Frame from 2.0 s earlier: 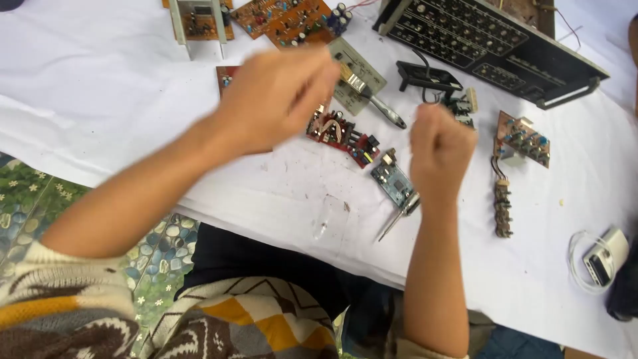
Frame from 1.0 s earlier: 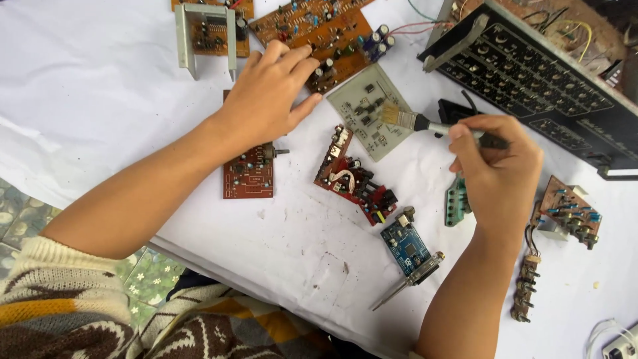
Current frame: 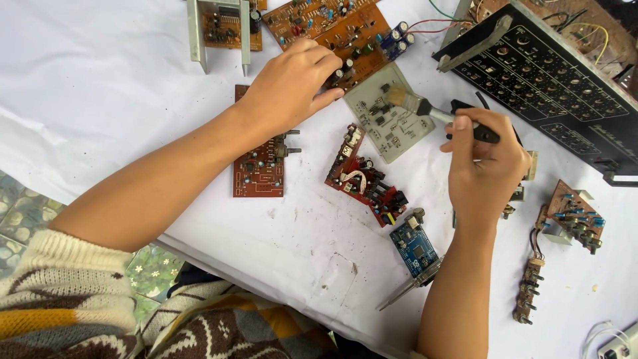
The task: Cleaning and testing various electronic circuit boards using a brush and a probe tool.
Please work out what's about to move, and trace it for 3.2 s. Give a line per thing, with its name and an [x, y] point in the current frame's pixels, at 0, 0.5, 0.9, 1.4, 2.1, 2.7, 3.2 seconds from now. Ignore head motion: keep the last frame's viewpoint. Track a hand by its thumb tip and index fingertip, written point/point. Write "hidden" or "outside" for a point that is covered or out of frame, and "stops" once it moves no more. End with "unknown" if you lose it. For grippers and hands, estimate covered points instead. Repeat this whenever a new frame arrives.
paintbrush with black and grey handle: [439, 115] [448, 122] [467, 133] [454, 126] [443, 127] [464, 121] [471, 119]
left hand: [340, 93]/[332, 71] [338, 75]/[334, 63] [319, 58]/[306, 60] [342, 92]/[331, 67] [335, 81]/[331, 65] [337, 80]/[338, 66] [340, 82]/[338, 69]
right hand: [465, 117]/[460, 117] [474, 118]/[470, 123] [503, 128]/[491, 134] [476, 119]/[471, 131] [463, 119]/[460, 129] [486, 117]/[481, 122] [501, 122]/[491, 124]

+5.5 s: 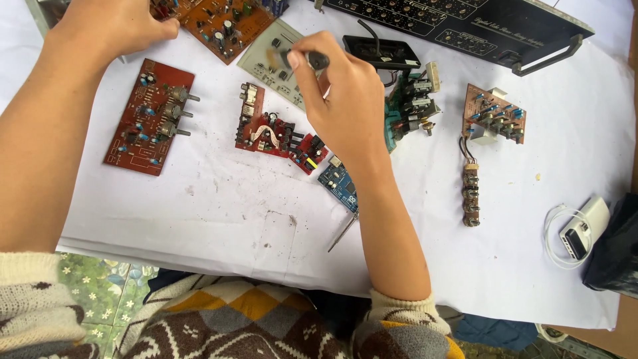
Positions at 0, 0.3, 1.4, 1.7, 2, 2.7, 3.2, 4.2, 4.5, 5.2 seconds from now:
paintbrush with black and grey handle: [303, 59] [306, 60] [256, 85] [236, 64] [246, 56] [442, 6] [427, 11] [496, 1] [425, 17] [207, 65]
right hand: [296, 59]/[295, 63] [307, 56]/[306, 64] [254, 91]/[249, 82] [234, 138]/[232, 72] [233, 138]/[249, 84] [426, 30]/[423, 42] [419, 40]/[407, 55] [489, 25]/[461, 34] [499, 48]/[476, 38] [335, 115]/[297, 106]

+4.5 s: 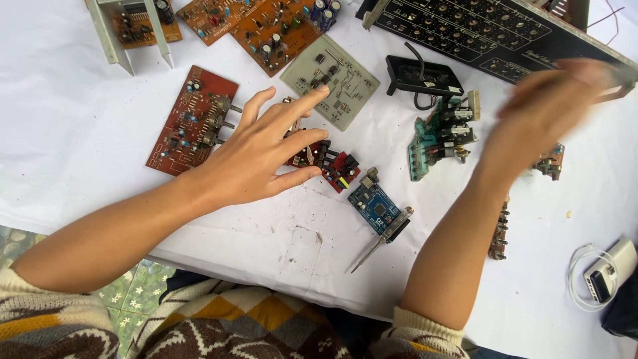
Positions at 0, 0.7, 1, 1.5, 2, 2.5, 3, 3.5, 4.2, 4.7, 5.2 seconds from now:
paintbrush with black and grey handle: [489, 57] [265, 89] [280, 85] [282, 88] [280, 104] [279, 110] [280, 116] [285, 115] [283, 110] stops
left hand: [321, 170]/[321, 142] [288, 127]/[304, 118] [296, 132]/[306, 132] [295, 139]/[306, 140] [292, 149]/[307, 150] [288, 152]/[306, 154] [288, 158]/[305, 160] [291, 157]/[306, 159] [292, 151]/[307, 153] stops
right hand: [565, 96]/[537, 80] [378, 142]/[341, 131] outside/[634, 117] [627, 91]/[599, 100] [552, 83]/outside [541, 90]/[613, 47] [546, 85]/[613, 47] [542, 81]/[610, 47] [526, 76]/[613, 44] stops

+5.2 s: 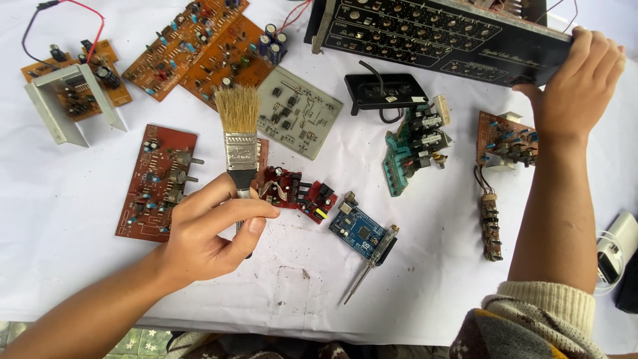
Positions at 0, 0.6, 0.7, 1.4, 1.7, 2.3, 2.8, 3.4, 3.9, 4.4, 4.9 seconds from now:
paintbrush with black and grey handle: [241, 172] [229, 173] [231, 175] [221, 178] [216, 181] [213, 189] [215, 191] [208, 189] [223, 187] [233, 192] [216, 180]
black open amplifier chassis: [454, 36] [457, 16] [457, 16] [443, 26] [435, 27] [424, 15] [414, 10] outside [426, 6] [435, 4] [429, 2]
left hand: [256, 214]/[273, 210] [240, 223]/[261, 216] [242, 222]/[262, 214] [229, 221]/[236, 224] [220, 227]/[231, 231] [208, 229]/[212, 241] [204, 231]/[206, 244] [201, 233]/[206, 246] [216, 230]/[222, 240] [226, 233]/[231, 243] [229, 246]/[246, 239]
right hand: [496, 74]/[580, 31] [459, 50]/outside [407, 44]/outside [393, 29]/[430, 13] [384, 49]/[425, 38] [376, 90]/[405, 77] [381, 97]/[402, 86] [403, 13]/[419, 5] [407, 3]/outside [410, 2]/outside [407, 4]/outside

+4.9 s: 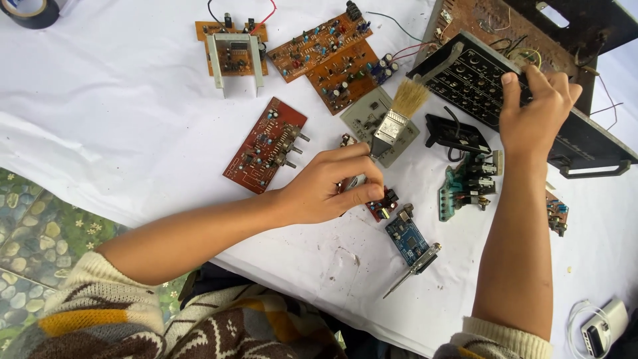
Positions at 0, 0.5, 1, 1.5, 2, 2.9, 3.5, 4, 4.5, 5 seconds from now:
paintbrush with black and grey handle: [383, 142] [384, 141] [384, 148] [399, 146] [362, 161] [341, 104] [351, 103] [361, 110] [372, 129] [372, 129]
clear-handled tester screwdriver: [416, 267] [416, 267] [416, 267] [416, 267] [416, 267] [416, 267] [416, 274] [480, 218] [445, 178] [424, 151]
black open amplifier chassis: [525, 75] [527, 73] [517, 126] stops
left hand: [379, 191]/[380, 193] [380, 186]/[382, 192] [372, 188]/[378, 199] [372, 195]/[407, 164] [368, 169]/[382, 155] [345, 111]/[351, 111] [350, 108]/[346, 114] [364, 116]/[360, 130] [375, 134]/[362, 147] [373, 140]/[362, 144]
right hand: [509, 71]/[522, 65] [511, 71]/[524, 64] [498, 93]/[533, 61] [372, 202]/[416, 166] [476, 194]/[468, 211] [428, 246]/[446, 256] [425, 250]/[444, 248] [500, 212]/[485, 216] [457, 176]/[459, 166] [429, 143]/[425, 141]

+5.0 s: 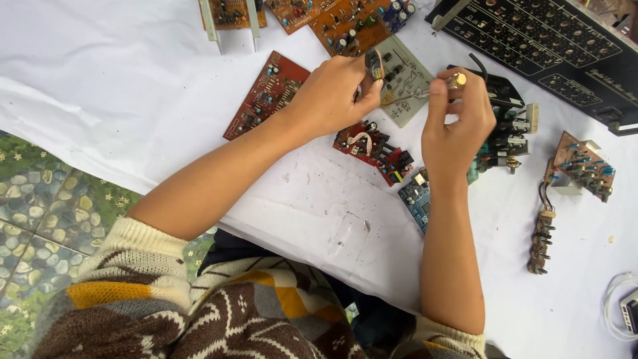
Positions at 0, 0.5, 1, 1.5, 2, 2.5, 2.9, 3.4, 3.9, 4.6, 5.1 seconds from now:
paintbrush with black and grey handle: [377, 72] [375, 75] [373, 75] [374, 75] [369, 77] [365, 82] [376, 76] [370, 57] [373, 67] [373, 74] [370, 68]
clear-handled tester screwdriver: [435, 88] [449, 89] [456, 94] [448, 85] [465, 80] [504, 103] [499, 138] [452, 147] [455, 91] [462, 79] [483, 108]
left hand: [377, 84]/[366, 91] [374, 86]/[367, 84] [373, 88]/[367, 83] [374, 89]/[367, 85] [370, 92]/[367, 90] [371, 91]/[368, 89] [379, 83]/[374, 90] [368, 65]/[358, 81] [375, 78]/[362, 85] [374, 83]/[377, 61] [370, 75]/[363, 86]
right hand: [441, 79]/[438, 80] [454, 83]/[450, 87] [441, 94]/[440, 101] [461, 87]/[456, 88] [463, 79]/[453, 87] [464, 89]/[456, 86] [479, 127]/[480, 129] [444, 163]/[451, 160] [448, 95]/[448, 89] [457, 85]/[453, 93] [457, 105]/[460, 103]

